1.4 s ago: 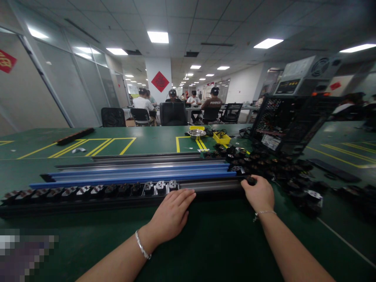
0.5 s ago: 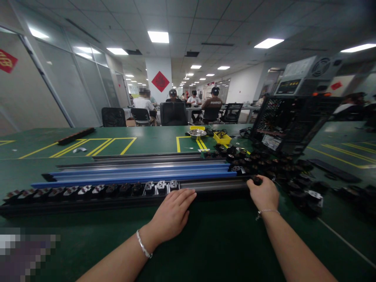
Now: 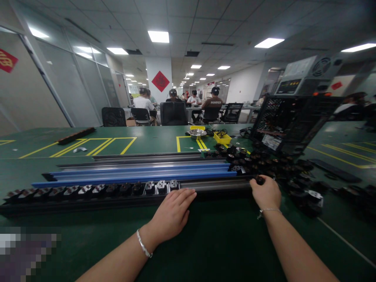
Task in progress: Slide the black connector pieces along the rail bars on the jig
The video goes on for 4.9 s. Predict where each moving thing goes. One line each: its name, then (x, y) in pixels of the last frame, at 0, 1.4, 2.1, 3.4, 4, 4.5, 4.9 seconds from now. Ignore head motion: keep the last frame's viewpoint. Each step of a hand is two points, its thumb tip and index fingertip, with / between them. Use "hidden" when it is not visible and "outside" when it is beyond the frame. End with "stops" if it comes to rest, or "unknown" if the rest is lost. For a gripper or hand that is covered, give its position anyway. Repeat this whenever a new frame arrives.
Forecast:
black connector piece: (260, 180) (270, 180) (277, 182) hidden hidden hidden hidden
black connector piece: (174, 184) (174, 184) (174, 184) (174, 184) (175, 185) (179, 184) (183, 184)
left hand: (186, 211)/(198, 194) (186, 211)/(198, 195) (186, 211)/(198, 195) (174, 188)/(172, 183) (169, 188)/(173, 182) (170, 188)/(174, 184) (171, 188)/(171, 189)
right hand: (253, 180)/(257, 177) (263, 179)/(266, 178) (272, 182)/(277, 179) (219, 179)/(215, 177) (174, 189)/(174, 179) (177, 187)/(179, 179) (182, 186)/(183, 178)

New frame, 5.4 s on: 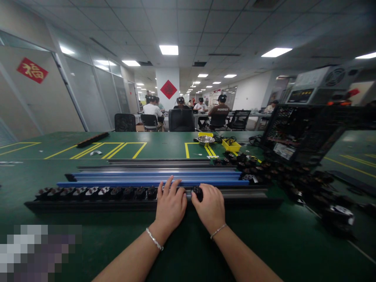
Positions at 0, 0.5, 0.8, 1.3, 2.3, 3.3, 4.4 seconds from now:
black connector piece: (197, 191) (202, 191) (204, 191) (207, 191) (213, 192) (221, 191) (224, 191)
right hand: (196, 193)/(199, 187) (200, 192)/(202, 188) (202, 192)/(204, 189) (205, 191)/(208, 188) (210, 192)/(214, 186) (218, 191)/(221, 186) (220, 190)/(224, 186)

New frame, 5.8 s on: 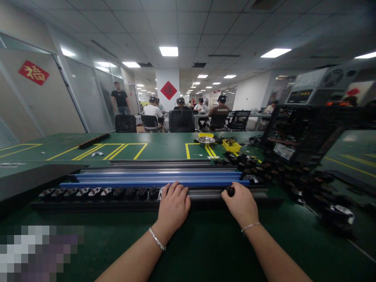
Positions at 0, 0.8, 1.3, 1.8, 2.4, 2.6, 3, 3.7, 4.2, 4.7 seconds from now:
black connector piece: (230, 190) (233, 191) (234, 190) (236, 191) (237, 191) (239, 191) (241, 191) (243, 191) (246, 190) (247, 190)
right hand: (227, 190)/(229, 190) (229, 190)/(232, 192) (230, 190)/(234, 186) (232, 191)/(236, 187) (233, 190)/(237, 186) (235, 190)/(239, 185) (237, 190)/(240, 186) (239, 190)/(242, 189) (241, 190)/(244, 190) (242, 190)/(245, 191)

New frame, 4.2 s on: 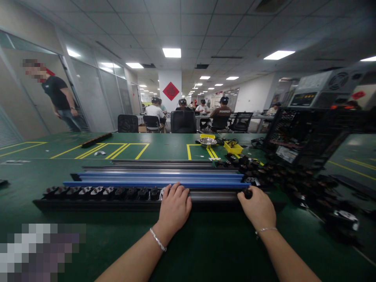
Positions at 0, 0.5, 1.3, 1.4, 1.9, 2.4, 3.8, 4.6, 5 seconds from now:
black connector piece: (248, 193) (249, 193) (253, 193) (253, 193) (256, 193) (261, 193) (272, 194) (278, 193) (282, 194)
right hand: (244, 192)/(246, 193) (244, 192)/(247, 193) (248, 193)/(251, 195) (248, 193)/(251, 194) (250, 193)/(255, 192) (255, 193)/(261, 192) (266, 191)/(271, 192) (272, 191)/(277, 192) (275, 192)/(280, 191)

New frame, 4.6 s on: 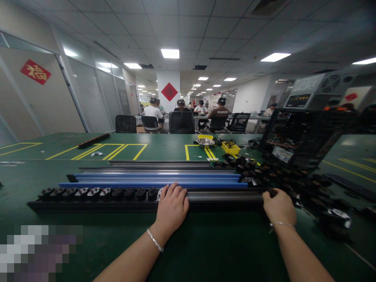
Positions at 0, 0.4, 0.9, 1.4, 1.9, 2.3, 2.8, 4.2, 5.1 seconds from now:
black connector piece: (273, 193) (277, 193) (280, 194) (282, 194) (292, 198) (292, 200) hidden hidden hidden
right hand: (267, 190)/(272, 191) (270, 191)/(275, 190) (273, 191)/(278, 190) (274, 191)/(279, 190) (285, 194)/(291, 196) (284, 200)/(289, 198) unknown

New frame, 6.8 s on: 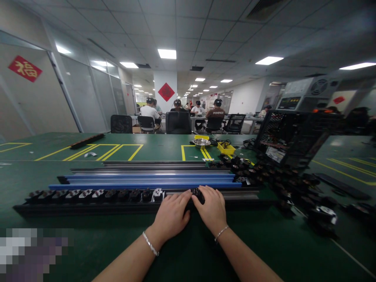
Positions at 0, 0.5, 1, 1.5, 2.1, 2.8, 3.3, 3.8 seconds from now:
black connector piece: (197, 193) (200, 193) (202, 194) (205, 193) (209, 193) (210, 194) (215, 193) (248, 191)
right hand: (195, 195)/(197, 189) (198, 195)/(201, 188) (199, 195)/(202, 189) (203, 194)/(206, 189) (206, 194)/(209, 190) (206, 194)/(210, 189) (212, 193)/(215, 189) (243, 191)/(247, 192)

